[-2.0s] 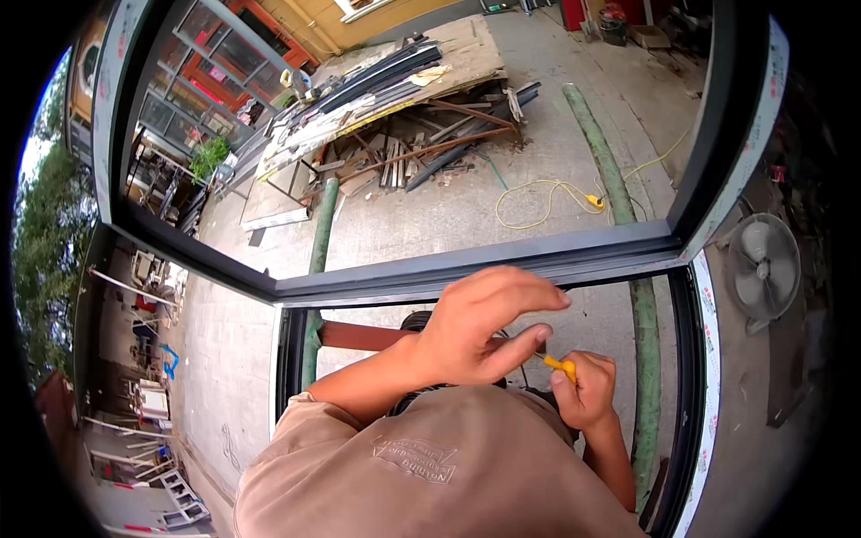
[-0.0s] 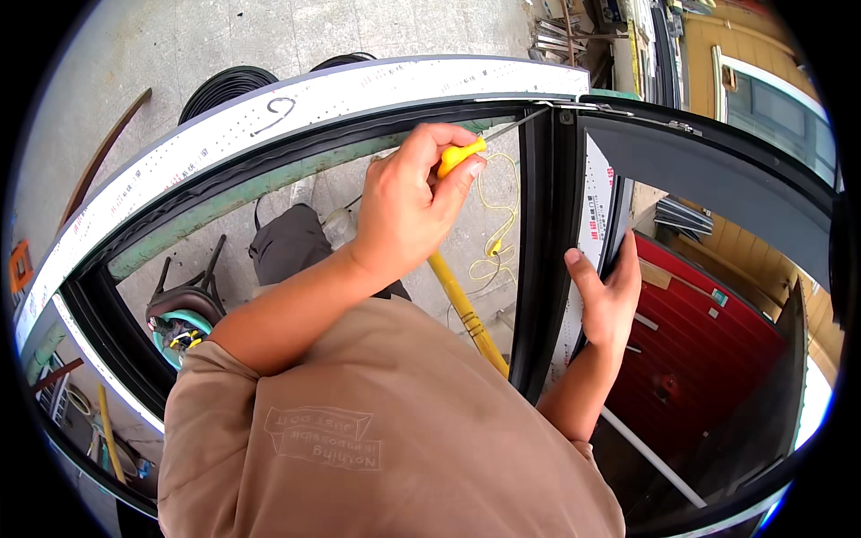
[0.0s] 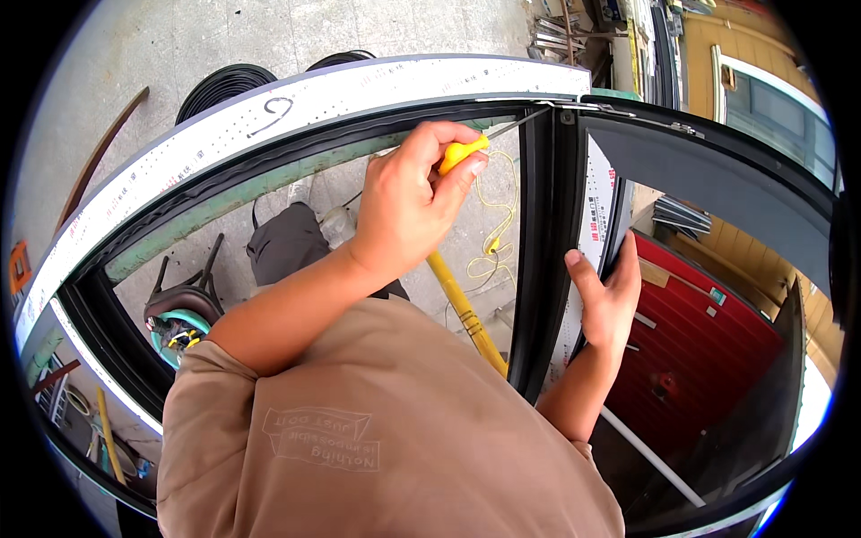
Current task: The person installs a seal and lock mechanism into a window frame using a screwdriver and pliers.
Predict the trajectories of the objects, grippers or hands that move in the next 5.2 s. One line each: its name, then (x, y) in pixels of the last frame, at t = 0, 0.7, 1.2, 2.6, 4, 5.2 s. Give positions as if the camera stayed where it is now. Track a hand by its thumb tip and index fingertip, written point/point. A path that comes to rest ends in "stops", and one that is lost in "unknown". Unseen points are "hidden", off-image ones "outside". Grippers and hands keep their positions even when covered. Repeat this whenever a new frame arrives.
yellow-handled screwdriver: (476, 147) (491, 140) (494, 157) (501, 147) (494, 135) (490, 132)
dark grey window sash: (700, 309) (710, 311) (717, 317) (709, 309) (718, 311) (717, 307)
left hand: (470, 165)/(466, 143) (478, 155)/(480, 134) (482, 173)/(490, 149) (490, 164)/(493, 140) (481, 139)/(487, 163) (472, 113)/(478, 178)
right hand: (577, 252)/(598, 231) (579, 255)/(603, 235) (575, 264)/(606, 232) (578, 222)/(609, 184) stops

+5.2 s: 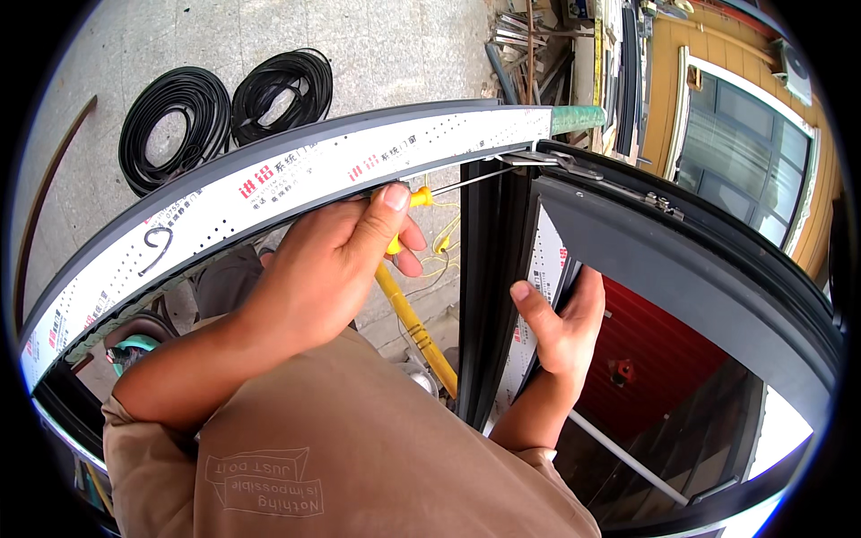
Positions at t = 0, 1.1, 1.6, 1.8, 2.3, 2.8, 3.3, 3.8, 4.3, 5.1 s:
yellow-handled screwdriver: (422, 196) (416, 245) (357, 283) (338, 297) (297, 325) (233, 346) (233, 369) (233, 379) (256, 391) (296, 408)
dark grey window sash: (666, 363) (658, 368) (607, 465) (576, 493) (563, 395) (608, 353) (557, 516) outside stops
left hand: (397, 184)/(410, 244) (400, 262)/(378, 279) (105, 239)/(159, 180) (60, 334)/(97, 246) (311, 341)/(303, 324) (242, 356)/(249, 344) (222, 360)/(233, 350) (231, 381)/(240, 372) (262, 396)/(266, 389) (288, 406)/(301, 400)
right hand: (520, 287)/(558, 233) (523, 277)/(559, 227) (533, 262)/(551, 224) (537, 256)/(554, 215) (558, 205)/(588, 156) (564, 156)/(566, 126) (559, 282)/(601, 240) (407, 360)/(400, 343) (393, 341)/(387, 321) (321, 376)/(318, 370)

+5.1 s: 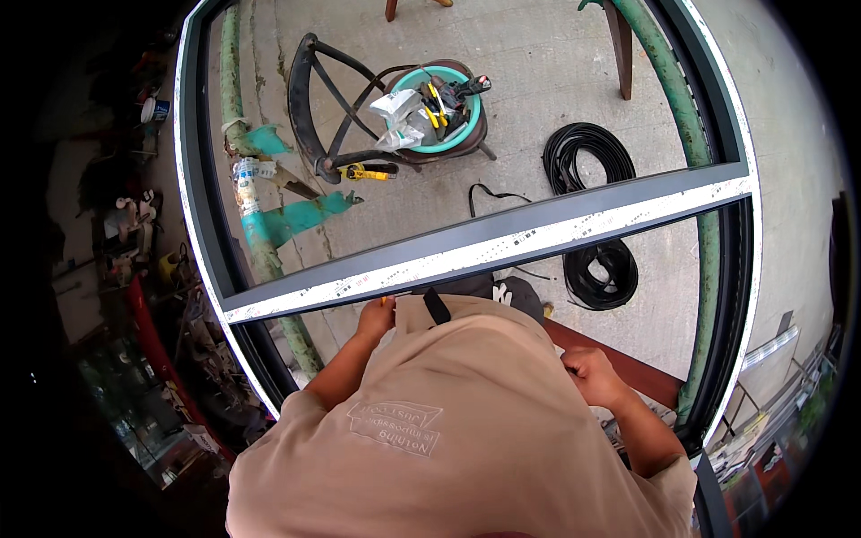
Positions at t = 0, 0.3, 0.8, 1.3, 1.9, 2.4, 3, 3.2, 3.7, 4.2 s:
yellow-handled screwdriver: (386, 300) (400, 257) (411, 283) (403, 308) (408, 304) (425, 273) (552, 245) (606, 265) (633, 341) (699, 412)
yellow and black pliers: (435, 106) (435, 106) (435, 106) (435, 106) (426, 105) (444, 131) (598, 282) (616, 307) (623, 361) (641, 426)
left hand: (394, 293)/(395, 308) (407, 257)/(411, 265) (412, 284)/(416, 292) (405, 310)/(409, 317) (410, 306)/(413, 313) (425, 278)/(430, 284) (561, 251)/(553, 259) (609, 270)/(600, 279) (634, 342)/(626, 354) (695, 417)/(684, 412)
right hand: (559, 376)/(564, 373) (552, 365)/(545, 360) (431, 147)/(436, 138) (414, 128)/(421, 125) (409, 129)/(416, 120) (462, 167)/(454, 158) (561, 294)/(566, 285) (573, 319)/(580, 309) (582, 362)/(596, 371) (635, 403)/(641, 399)

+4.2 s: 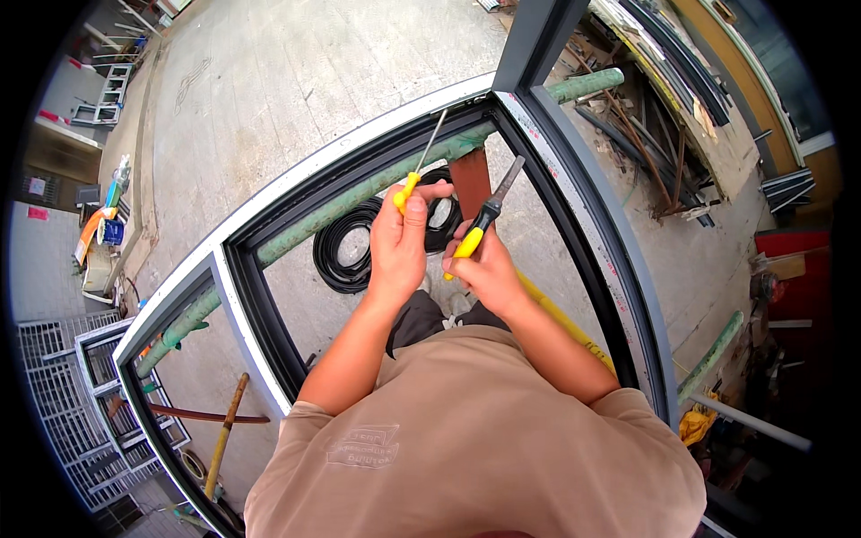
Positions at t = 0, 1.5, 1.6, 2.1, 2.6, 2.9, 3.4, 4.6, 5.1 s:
yellow-handled screwdriver: (413, 179) (340, 111) (341, 110) (338, 114) (340, 113) (340, 113) (341, 111) (363, 174) (402, 181)
yellow and black pliers: (487, 215) (389, 152) (383, 158) (393, 157) (392, 156) (397, 157) (410, 170) (617, 198) (606, 196)
left hand: (412, 193)/(428, 192) (338, 117)/(343, 135) (338, 116)/(344, 133) (333, 119)/(339, 135) (336, 117)/(340, 133) (337, 117)/(341, 133) (340, 115)/(345, 132) (364, 187)/(361, 202) (403, 199)/(402, 210)
right hand: (446, 260)/(456, 233) (346, 179)/(353, 189) (339, 188)/(348, 197) (353, 182)/(360, 188) (361, 181)/(365, 189) (364, 186)/(369, 193) (381, 208)/(391, 208) (615, 235)/(637, 190) (612, 239)/(639, 204)

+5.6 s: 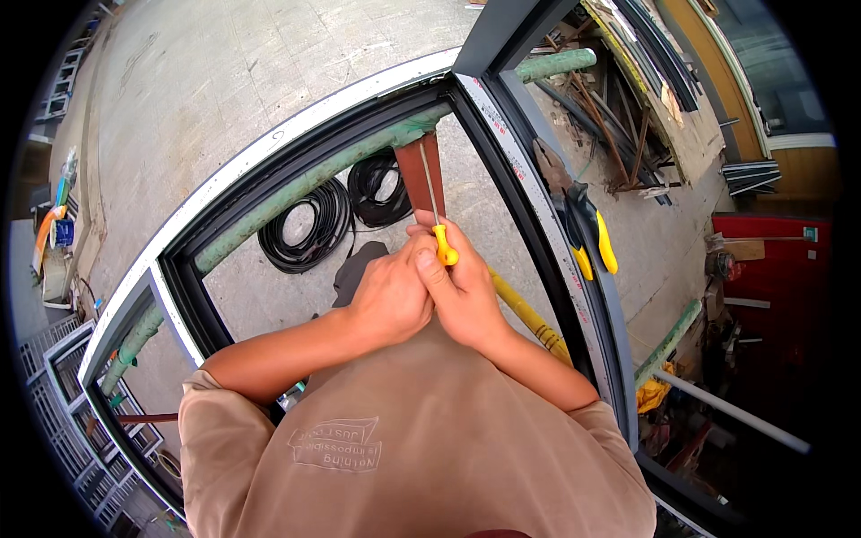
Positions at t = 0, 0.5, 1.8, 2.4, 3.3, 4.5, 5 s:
yellow-handled screwdriver: (439, 231) (499, 176) (489, 150) (491, 153) (494, 157) (505, 175) (492, 258)
dark grey window sash: (639, 215) (652, 185) (691, 235) (706, 231) (717, 242) (723, 268) (726, 286)
left hand: (437, 270)/(435, 255) outside outside outside outside outside outside
right hand: (416, 261)/(429, 213) (489, 168)/(468, 162) (501, 157)/(479, 143) (501, 151)/(488, 138) (486, 156)/(476, 161) (507, 186)/(487, 189) (504, 258)/(489, 270)

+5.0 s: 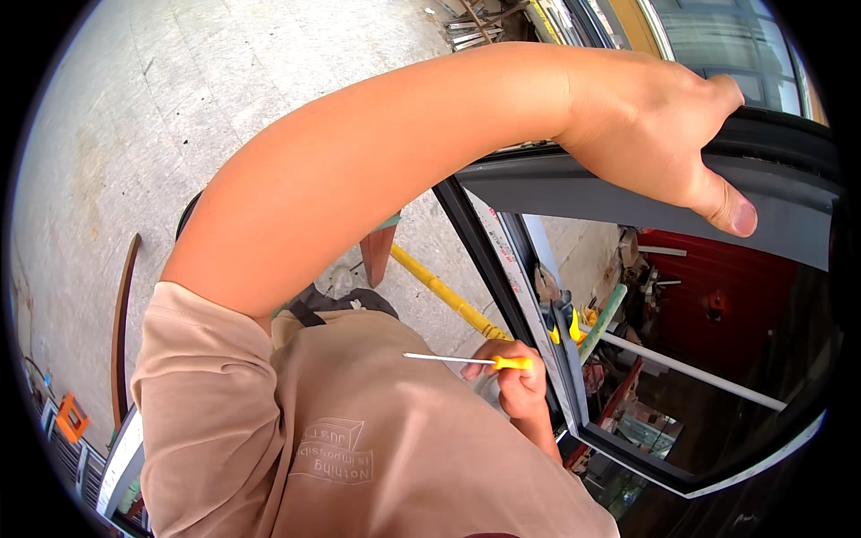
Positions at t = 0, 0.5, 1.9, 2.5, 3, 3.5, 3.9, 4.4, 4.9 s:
yellow-handled screwdriver: (495, 362) (640, 338) (618, 393) (576, 421) (563, 455) (556, 465) (551, 472) (589, 444) hidden
yellow and black pliers: (557, 309) (557, 309) (624, 393) (593, 414) (572, 449) (571, 463) (567, 474) (499, 475) (513, 461)
dark grey window sash: (659, 323) (652, 328) (633, 448) (633, 448) (633, 448) (633, 448) (633, 448) (633, 448) (639, 412)
left hand: (734, 237)/(690, 115) (737, 231)/(688, 115) (636, 196)/(648, 157) (592, 418)/(573, 414) (598, 430)/(568, 450) (596, 445)/(573, 454) (584, 467)/(558, 461) (601, 441)/(592, 439) (578, 408)/(576, 384)
right hand: (511, 370)/(490, 366) (643, 364)/(638, 330) (596, 391)/(609, 407) (559, 427)/(566, 436) (557, 458)/(563, 455) (554, 470)/(560, 468) (552, 475)/(546, 476) (484, 493)/(482, 488) (495, 479)/(491, 474)

